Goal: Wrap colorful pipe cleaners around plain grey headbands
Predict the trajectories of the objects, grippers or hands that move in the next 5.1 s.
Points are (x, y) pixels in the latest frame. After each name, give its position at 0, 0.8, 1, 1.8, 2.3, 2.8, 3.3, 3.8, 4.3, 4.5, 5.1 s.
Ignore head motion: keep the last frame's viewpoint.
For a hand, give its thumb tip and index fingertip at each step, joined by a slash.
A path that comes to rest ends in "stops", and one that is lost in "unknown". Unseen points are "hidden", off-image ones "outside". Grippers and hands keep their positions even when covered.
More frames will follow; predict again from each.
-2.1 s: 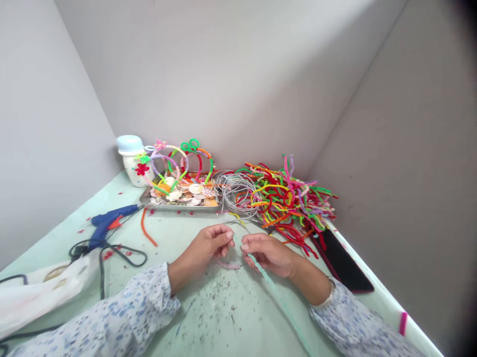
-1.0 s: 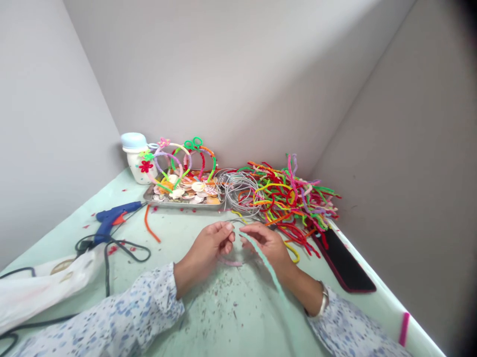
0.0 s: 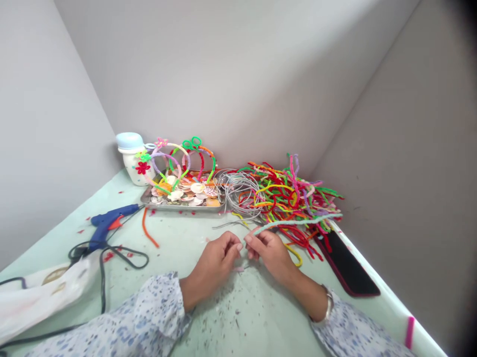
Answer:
mint green pipe cleaner: (291, 223) (294, 222) (296, 223) (297, 220) (294, 216) (295, 218) (295, 217) (295, 216) (301, 214) (297, 216) (290, 221)
thin grey headband: (247, 238) (250, 241) (251, 241) (252, 238) (252, 238) (252, 237) (253, 238) (253, 238) (259, 243) (258, 237) (250, 234)
left hand: (243, 244)/(242, 253) (246, 249)/(244, 255) (242, 245)/(240, 254) (243, 240)/(240, 250) (245, 242)/(243, 255) (244, 242)/(242, 255) (243, 242)/(240, 255) (242, 240)/(240, 254) (243, 269)/(245, 270) (241, 254)/(244, 259) (238, 250)/(241, 242)
right hand: (246, 235)/(248, 245) (244, 236)/(246, 248) (246, 236)/(247, 248) (247, 234)/(248, 245) (246, 236)/(248, 245) (246, 236)/(247, 246) (250, 235)/(252, 246) (250, 234)/(252, 245) (260, 224)/(261, 236) (259, 227)/(258, 233) (249, 239)/(246, 243)

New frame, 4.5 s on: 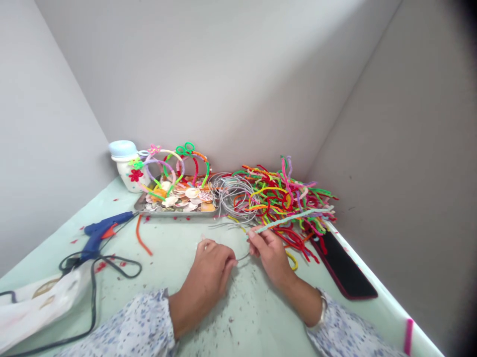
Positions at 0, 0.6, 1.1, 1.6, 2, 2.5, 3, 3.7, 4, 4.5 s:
mint green pipe cleaner: (288, 219) (281, 224) (275, 216) (273, 220) (268, 211) stops
left hand: (232, 260)/(236, 265) (230, 255)/(233, 247) (232, 255)/(236, 256) (230, 254)/(233, 260) (232, 257)/(235, 265) (231, 257)/(235, 260) (235, 261)/(234, 258) (234, 261)/(233, 265) stops
right hand: (250, 231)/(250, 237) (241, 244)/(238, 248) (239, 245)/(238, 251) (238, 248)/(236, 252) (238, 248)/(238, 255) (238, 246)/(241, 256) (238, 247)/(242, 256) (238, 248)/(241, 258) stops

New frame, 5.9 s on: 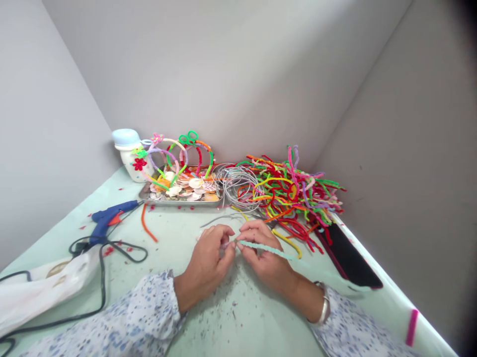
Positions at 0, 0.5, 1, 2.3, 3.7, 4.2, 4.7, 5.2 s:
mint green pipe cleaner: (291, 260) (308, 282) (303, 293) (300, 298) (315, 278) (314, 278) (306, 262) (320, 258)
thin grey headband: (246, 228) (246, 227) (248, 223) (251, 223) (254, 222) stops
left hand: (233, 242)/(234, 239) (233, 239)/(236, 241) (234, 236)/(238, 238) (233, 229)/(232, 238) (231, 230)/(233, 237) (231, 231)/(235, 232) (236, 234)/(238, 238) (236, 239)/(238, 242)

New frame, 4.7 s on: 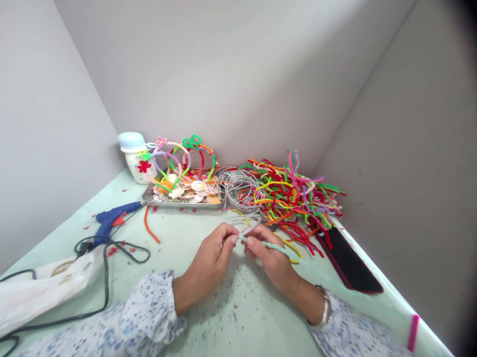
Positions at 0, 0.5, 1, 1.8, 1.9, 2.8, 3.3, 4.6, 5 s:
mint green pipe cleaner: (306, 264) (320, 260) (320, 256) (324, 260) (329, 262) (332, 271) (322, 285) (303, 283) (304, 280)
thin grey headband: (256, 224) (258, 223) (256, 222) (257, 223) (257, 223) (258, 227) (260, 230) (264, 230) (255, 228)
left hand: (237, 235)/(240, 239) (238, 240)/(239, 243) (239, 243)/(241, 241) (235, 237)/(240, 243) (235, 237)/(238, 244) (236, 239)/(235, 246) (237, 238)/(236, 248) (244, 242)/(250, 255) (232, 227)/(233, 237)
right hand: (248, 238)/(245, 240) (245, 238)/(244, 243) (243, 241)/(242, 242) (242, 240)/(242, 244) (241, 241)/(241, 245) (237, 243)/(238, 247) (239, 240)/(239, 243) (248, 234)/(245, 236) (248, 231)/(248, 229)

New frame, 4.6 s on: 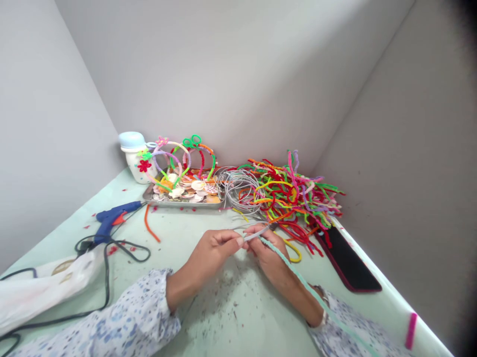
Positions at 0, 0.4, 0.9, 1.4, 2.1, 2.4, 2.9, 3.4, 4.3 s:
mint green pipe cleaner: (302, 281) (303, 278) (312, 289) (301, 302) (288, 289) (266, 225) (259, 211) (262, 209) (267, 223)
thin grey headband: (264, 229) (254, 227) (247, 236) (258, 258) (260, 249) (262, 252) (253, 226) (252, 229) (249, 234)
left hand: (244, 241)/(250, 254) (232, 226)/(233, 236) (229, 230)/(227, 242) (236, 246)/(233, 262) (243, 250)/(247, 260) (243, 248)/(244, 259) (232, 230)/(232, 239) (242, 243)/(237, 258) (238, 238)/(239, 248)
right hand: (248, 233)/(245, 235) (247, 230)/(248, 229) (257, 224)/(250, 234) (246, 241)/(246, 256) (255, 235)/(250, 229) (271, 224)/(264, 216) (313, 197)/(324, 181) (243, 237)/(244, 246) (247, 247)/(238, 245)

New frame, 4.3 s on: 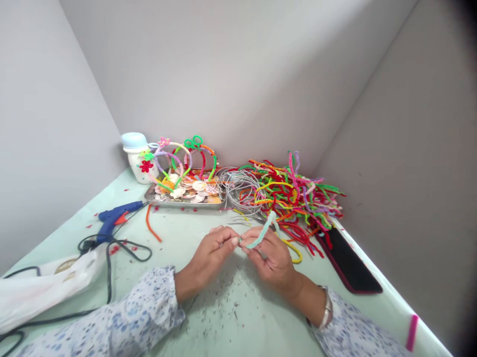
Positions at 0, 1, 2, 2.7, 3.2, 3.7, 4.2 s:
mint green pipe cleaner: (268, 224) (272, 247) (273, 249) (274, 259) (272, 255) (274, 260) (302, 292)
thin grey headband: (250, 235) (250, 237) (251, 237) (251, 237) (250, 244) (254, 249) (265, 269)
left hand: (238, 238)/(240, 249) (239, 238)/(234, 245) (236, 241)/(237, 237) (231, 238)/(237, 235) (223, 231)/(230, 228) (225, 233)/(232, 230) (232, 244)/(242, 240)
right hand: (248, 248)/(239, 245) (247, 255)/(239, 254) (246, 253)/(240, 252) (250, 253)/(242, 245) (261, 248)/(253, 231) (257, 245)/(250, 232) (246, 255)/(240, 263)

